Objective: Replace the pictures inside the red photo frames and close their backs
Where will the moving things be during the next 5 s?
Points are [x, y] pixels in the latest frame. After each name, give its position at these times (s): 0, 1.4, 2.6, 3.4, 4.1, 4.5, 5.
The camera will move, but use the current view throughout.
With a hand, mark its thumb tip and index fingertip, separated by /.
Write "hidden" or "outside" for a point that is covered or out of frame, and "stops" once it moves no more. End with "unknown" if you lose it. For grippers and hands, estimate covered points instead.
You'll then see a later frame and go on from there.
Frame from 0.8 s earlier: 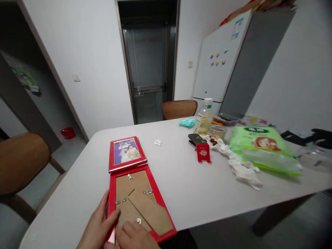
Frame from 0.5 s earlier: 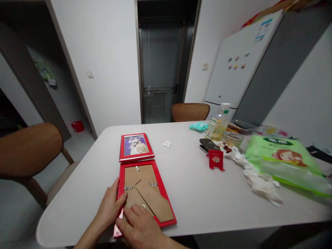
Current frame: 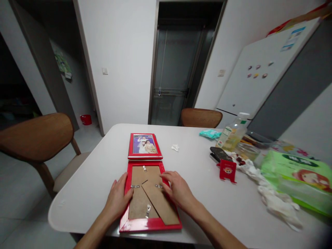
brown backing board with stand: [148, 192] hidden [148, 192] [147, 194] [129, 184] [98, 195] [92, 194]
right hand: [163, 184]/[158, 179] [147, 193]/[146, 190] [143, 172]/[142, 169] [147, 204]/[144, 190] [143, 188]/[141, 175] [169, 185]/[167, 171] unknown

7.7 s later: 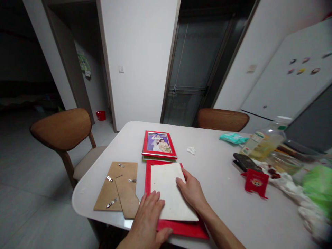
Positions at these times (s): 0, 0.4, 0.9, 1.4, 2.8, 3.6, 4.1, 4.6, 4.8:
brown backing board with stand: [118, 185] [118, 185] [116, 189] [112, 194] [164, 193] stops
photo of couple with red dress: [171, 191] [168, 190] [165, 194] [165, 194] hidden hidden hidden hidden hidden
left hand: [166, 230]/[165, 203] [166, 228]/[165, 202] [128, 208]/[128, 190] [106, 214]/[109, 195] [161, 238]/[163, 206] [159, 236]/[156, 215] unknown
right hand: [179, 178]/[176, 166] [175, 181]/[177, 167] [155, 189]/[155, 178] [120, 206]/[120, 183] [178, 210]/[169, 197] [171, 219]/[164, 204] [178, 196]/[175, 191] unknown

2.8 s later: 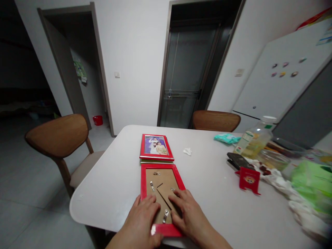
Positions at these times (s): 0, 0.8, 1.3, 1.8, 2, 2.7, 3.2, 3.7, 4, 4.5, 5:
red photo frame: [162, 196] [162, 196] [162, 196] [161, 195] [160, 195] [160, 195] [162, 195] [162, 194] [162, 198] [179, 192] [202, 185]
brown backing board with stand: [162, 195] [161, 195] [161, 195] [161, 195] [161, 195] [161, 195] [161, 195] [161, 195] [161, 198] [177, 189] hidden
left hand: [161, 240]/[162, 208] [159, 238]/[155, 218] unknown
right hand: [176, 211]/[168, 198] [169, 220]/[162, 206] [176, 197]/[173, 192] unknown

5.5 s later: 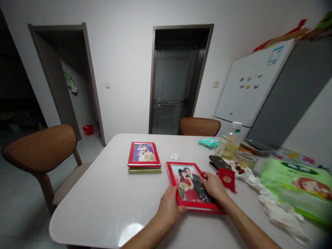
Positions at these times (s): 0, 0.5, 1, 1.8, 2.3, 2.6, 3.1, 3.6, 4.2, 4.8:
red photo frame: [144, 153] [144, 153] [146, 157] [146, 202] stops
left hand: [187, 210]/[183, 188] [141, 172]/[136, 161] [134, 173]/[134, 172] [132, 194]/[132, 181] [126, 200]/[125, 185] stops
right hand: [205, 178]/[200, 172] [168, 168]/[166, 162] [160, 159]/[158, 157] [133, 243]/[120, 220] [129, 226]/[120, 214] [142, 216]/[137, 213] [159, 194]/[155, 193] [152, 187]/[152, 188] [137, 184]/[137, 184] [139, 198]/[135, 199]

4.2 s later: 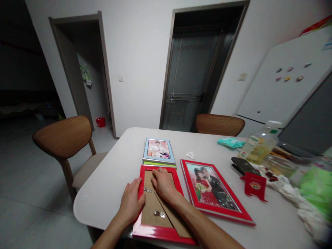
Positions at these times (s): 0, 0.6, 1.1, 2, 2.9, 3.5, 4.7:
brown backing board with stand: [162, 199] [162, 199] [162, 199] [162, 198] [123, 190] [127, 190] [115, 187]
purple wedding photo: hidden hidden hidden hidden [163, 199] [164, 198] [138, 186]
left hand: [142, 193]/[143, 179] [142, 193]/[142, 179] [142, 193]/[144, 180] [142, 193]/[143, 180] [115, 184]/[117, 187] [115, 184]/[114, 177] [130, 191]/[127, 173]
right hand: [153, 178]/[153, 178] [156, 193]/[152, 193] [157, 211]/[154, 210] [166, 206]/[159, 190] [173, 189]/[171, 178] [180, 190]/[176, 179] [184, 190]/[181, 175]

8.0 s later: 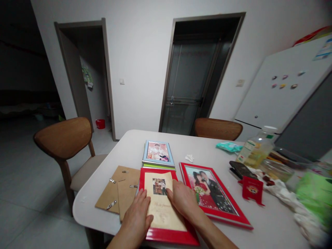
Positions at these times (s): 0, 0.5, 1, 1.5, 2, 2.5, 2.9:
brown backing board with stand: [120, 190] [123, 189] [121, 191] [123, 188] [131, 171] [167, 194] [163, 199]
left hand: [149, 217]/[152, 200] [120, 212]/[118, 191] [120, 216]/[121, 196] [125, 208]/[127, 195] [139, 210]/[144, 192] [157, 237]/[155, 203] outside/[151, 203]
right hand: [169, 188]/[173, 186] [139, 203]/[139, 187] [135, 202]/[135, 188] [130, 204]/[128, 197] [144, 195]/[146, 168] [180, 203]/[173, 188] [171, 219]/[167, 198]

